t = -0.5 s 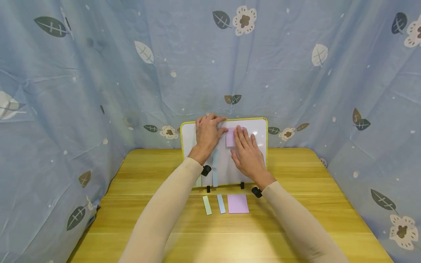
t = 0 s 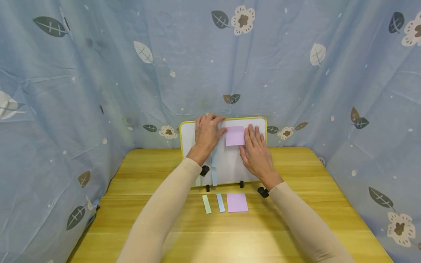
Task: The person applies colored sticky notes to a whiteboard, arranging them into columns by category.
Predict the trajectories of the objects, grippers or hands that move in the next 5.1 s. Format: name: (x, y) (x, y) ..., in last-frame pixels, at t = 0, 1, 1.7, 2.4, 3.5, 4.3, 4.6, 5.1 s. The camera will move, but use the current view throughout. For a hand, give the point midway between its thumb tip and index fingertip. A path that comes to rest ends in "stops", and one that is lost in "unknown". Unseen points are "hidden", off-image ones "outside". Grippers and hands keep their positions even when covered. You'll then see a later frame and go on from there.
left hand: (225, 123) (224, 144) (229, 181) (227, 202) (226, 205) (226, 205) (227, 206) (227, 201)
right hand: (242, 138) (244, 165) (238, 186) (233, 198) (232, 205) (235, 203) (234, 203) (236, 198)

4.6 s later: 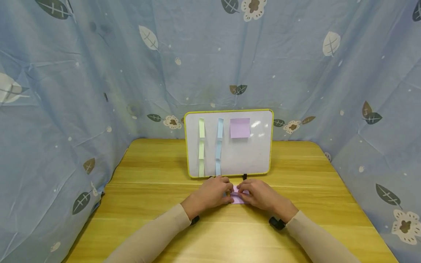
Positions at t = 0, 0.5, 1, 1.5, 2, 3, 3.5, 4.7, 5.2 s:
purple square sticky note: (239, 192) (239, 190) (240, 187) (241, 185) (242, 181) (252, 156) (244, 149) (240, 147) (239, 148)
left hand: (231, 198) (231, 194) (230, 198) (231, 200) (231, 200) (231, 200) (231, 199) (229, 164) (229, 140)
right hand: (237, 195) (239, 191) (240, 188) (241, 185) (244, 177) (254, 161) (248, 156) (241, 153) (240, 154)

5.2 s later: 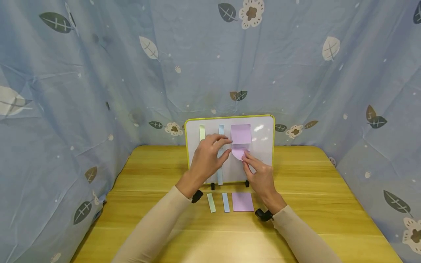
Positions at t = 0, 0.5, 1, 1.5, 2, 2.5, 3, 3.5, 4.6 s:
left hand: (230, 146) (231, 134) (232, 133) (233, 133) (234, 133) (234, 134) (234, 134) (233, 138) (233, 181)
right hand: (241, 160) (241, 161) (241, 161) (236, 163) (234, 165) (244, 161) (245, 162) (249, 164) (244, 184)

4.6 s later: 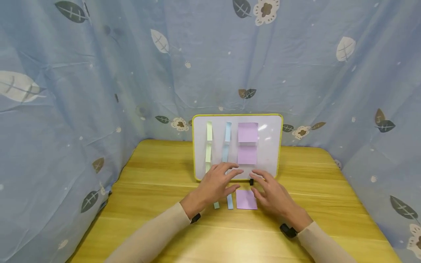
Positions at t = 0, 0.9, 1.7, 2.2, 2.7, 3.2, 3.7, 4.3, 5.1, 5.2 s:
purple square sticky note: (247, 199) (247, 199) (245, 200) (245, 199) (244, 197) (245, 196) (246, 195) (248, 191) stops
left hand: (240, 179) (235, 204) (236, 205) (236, 205) (236, 204) (238, 202) (239, 200) (239, 199) (239, 204) (239, 204)
right hand: (250, 182) (242, 199) (243, 202) (243, 203) (244, 200) (245, 200) (247, 196) (250, 191) (252, 186) (253, 186)

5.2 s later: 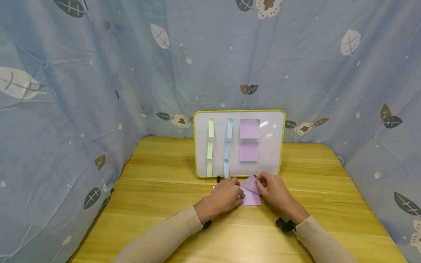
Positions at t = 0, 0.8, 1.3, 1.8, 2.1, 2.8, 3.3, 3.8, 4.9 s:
purple square sticky note: (251, 186) (270, 173) (277, 164) (268, 165) (262, 167) (253, 168) (250, 167) stops
left hand: (241, 201) (241, 201) (241, 201) (241, 201) (243, 200) (239, 180) (236, 175) (236, 174) (240, 175)
right hand: (255, 183) (274, 172) (283, 167) (273, 171) (265, 174) (255, 176) (251, 174) stops

